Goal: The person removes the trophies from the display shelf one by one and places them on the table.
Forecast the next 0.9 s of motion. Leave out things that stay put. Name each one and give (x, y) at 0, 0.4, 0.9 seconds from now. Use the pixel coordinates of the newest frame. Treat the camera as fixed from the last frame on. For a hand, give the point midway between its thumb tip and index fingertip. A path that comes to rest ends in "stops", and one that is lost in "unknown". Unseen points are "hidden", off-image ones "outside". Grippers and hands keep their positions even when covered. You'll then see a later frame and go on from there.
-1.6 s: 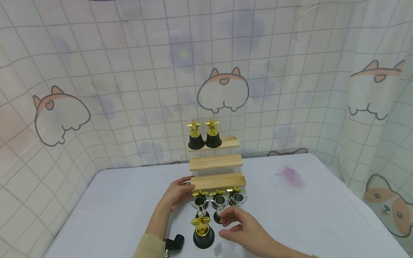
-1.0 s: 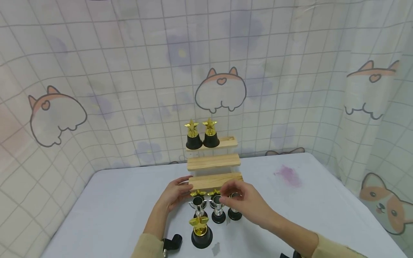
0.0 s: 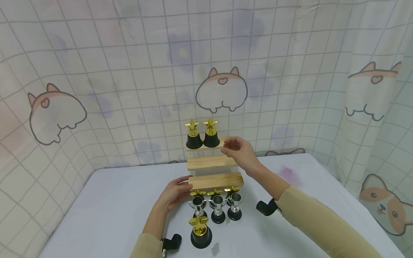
right hand: (222, 146) (218, 135) (213, 130)

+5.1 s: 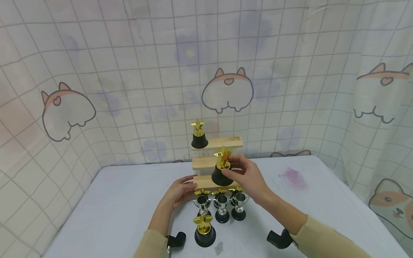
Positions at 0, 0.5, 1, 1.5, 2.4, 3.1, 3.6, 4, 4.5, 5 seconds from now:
gold star trophy with black base: (223, 167) (225, 176) (229, 188) (233, 200) (232, 222) (230, 227) (228, 230) stops
right hand: (223, 164) (225, 173) (229, 183) (232, 194) (230, 213) (228, 219) (227, 223) (227, 222) (235, 219) (234, 180)

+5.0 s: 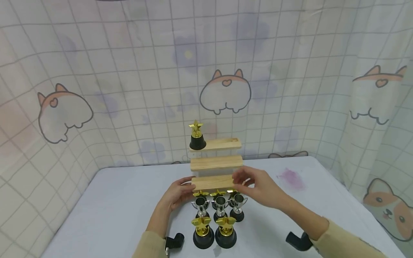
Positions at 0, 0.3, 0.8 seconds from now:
right hand: (232, 181) (221, 156) (209, 139)

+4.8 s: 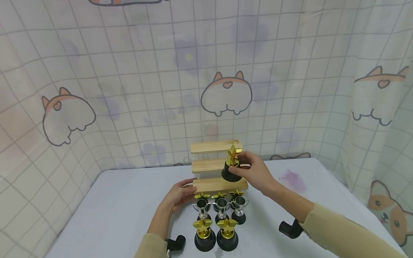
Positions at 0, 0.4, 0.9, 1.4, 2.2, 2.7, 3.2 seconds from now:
gold star trophy with black base: (232, 163) (240, 172) (252, 186) (257, 203) (253, 223) (251, 228) (249, 229)
right hand: (229, 162) (238, 170) (248, 183) (252, 197) (249, 216) (247, 220) (245, 223)

